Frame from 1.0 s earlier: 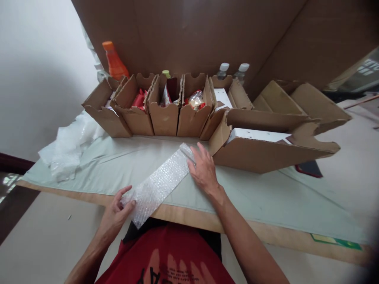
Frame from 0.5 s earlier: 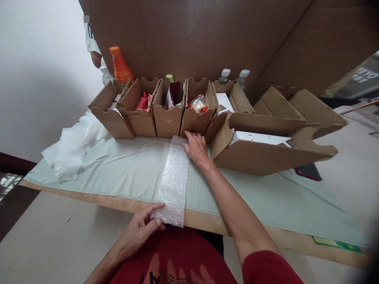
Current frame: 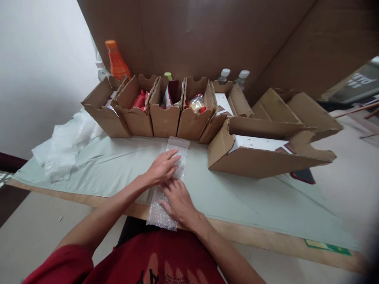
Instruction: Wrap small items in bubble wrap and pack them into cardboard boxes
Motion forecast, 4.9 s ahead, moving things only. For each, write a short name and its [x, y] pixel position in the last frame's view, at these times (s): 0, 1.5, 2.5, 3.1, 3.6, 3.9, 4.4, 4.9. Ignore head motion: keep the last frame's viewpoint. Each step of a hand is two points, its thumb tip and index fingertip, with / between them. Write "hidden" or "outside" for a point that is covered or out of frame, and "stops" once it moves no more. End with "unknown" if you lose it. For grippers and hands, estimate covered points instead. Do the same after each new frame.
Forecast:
clear bubble wrap strip: [169, 183] [168, 182] [169, 172] [170, 170] [171, 172] [171, 174] [170, 173] [170, 177]
left hand: [174, 166]/[179, 158] [186, 159]/[185, 148] [152, 192]/[155, 183] [152, 203]/[155, 189] [155, 191]/[159, 184] [156, 200]/[160, 190] [157, 192]/[160, 183] [158, 193]/[162, 185]
right hand: [159, 198]/[159, 184] [167, 242]/[157, 233] [178, 201]/[178, 191] [171, 203]/[165, 199] [175, 204]/[172, 197] [174, 201]/[170, 196] [176, 200]/[171, 193] [175, 191]/[172, 187]

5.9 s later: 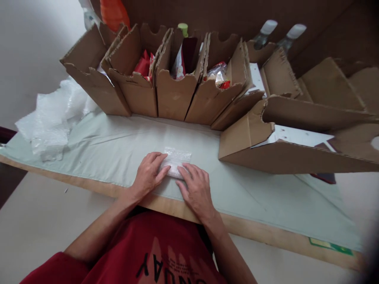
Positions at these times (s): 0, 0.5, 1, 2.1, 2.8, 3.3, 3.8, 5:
clear bubble wrap strip: [176, 164] [177, 194] [206, 202] [313, 126] [278, 130] [282, 137] [282, 137] [190, 159]
cardboard bin with white carton: [290, 140] [290, 140] [290, 140] [290, 140] [290, 140] [290, 140] [300, 150] [276, 184]
left hand: [166, 166]/[167, 157] [176, 197]/[179, 178] [189, 201]/[199, 186] [213, 172]/[217, 168] [214, 173]/[219, 170] [217, 170]/[222, 158] [262, 170]/[243, 134] [206, 184]/[194, 184]
right hand: [179, 179]/[177, 169] [188, 198]/[187, 181] [215, 208]/[217, 199] [313, 116]/[309, 121] [265, 135]/[261, 138] unknown

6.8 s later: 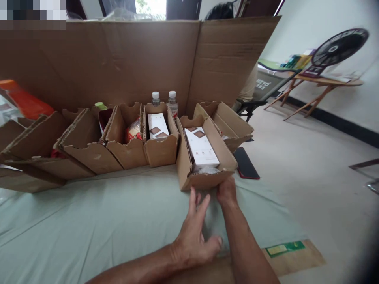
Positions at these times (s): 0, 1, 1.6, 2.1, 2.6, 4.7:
cardboard bin with white carton: [204, 153] [180, 132] stops
cardboard bin with white carton: [160, 136] [160, 136] [159, 132] [160, 158] [161, 189] [144, 162]
left hand: [216, 241]/[207, 196] [158, 231]/[165, 219] [158, 236]/[167, 222] [132, 231]/[129, 205] [121, 210]/[119, 191] outside
right hand: [217, 163]/[211, 163] [181, 168]/[181, 159] [160, 147]/[158, 139] unknown

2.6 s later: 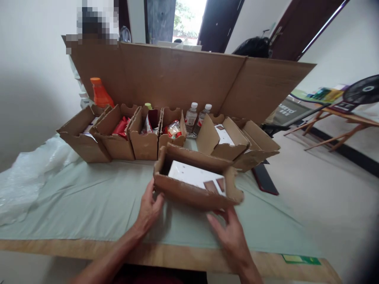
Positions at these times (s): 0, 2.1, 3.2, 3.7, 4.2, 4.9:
cardboard bin with white carton: [197, 181] [185, 158] stops
clear bubble wrap strip: hidden hidden [65, 155] [65, 151] [81, 194] [176, 213]
left hand: [163, 191]/[160, 176] [51, 144]/[54, 143] [73, 152]/[72, 147] [69, 145]/[67, 143] [67, 199]/[79, 189] [118, 188]/[120, 183]

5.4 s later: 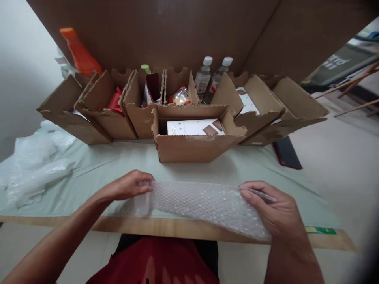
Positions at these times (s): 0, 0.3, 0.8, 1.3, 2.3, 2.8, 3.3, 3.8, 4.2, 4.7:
clear bubble wrap strip: [198, 205] [190, 190] [189, 189] [191, 189] [133, 199] [139, 185] [143, 176] [139, 175] [141, 172] [139, 171]
left hand: [154, 189]/[154, 193] [139, 176]/[146, 173] [178, 200]/[183, 181] [161, 195]/[163, 178] [111, 223]/[118, 207] [117, 234]/[128, 213] [125, 203]/[128, 201] [124, 217]/[131, 205] [129, 197]/[131, 188] [130, 189]/[135, 182]
right hand: [238, 189]/[238, 190] [227, 179]/[227, 181] [184, 187]/[180, 171] [262, 201]/[261, 191] [126, 141]/[117, 136] [153, 223]/[141, 210] [157, 204]/[155, 191] [146, 207]/[142, 207] [148, 206]/[142, 200] [148, 197]/[144, 188]

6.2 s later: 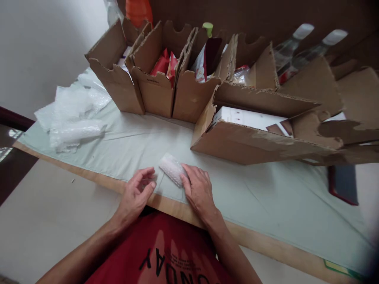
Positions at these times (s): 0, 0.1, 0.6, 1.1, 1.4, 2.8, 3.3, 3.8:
clear bubble wrap strip: [174, 170] [173, 171] [191, 209] [225, 146] [244, 109] [219, 115] hidden hidden
left hand: [155, 180]/[153, 170] [163, 181]/[162, 171] [180, 212]/[192, 201] [194, 161]/[193, 147] [196, 157]/[195, 145] [232, 151]/[218, 119] [301, 163]/[265, 94] unknown
right hand: [184, 174]/[180, 166] [181, 175]/[177, 170] [191, 218]/[188, 190] unknown

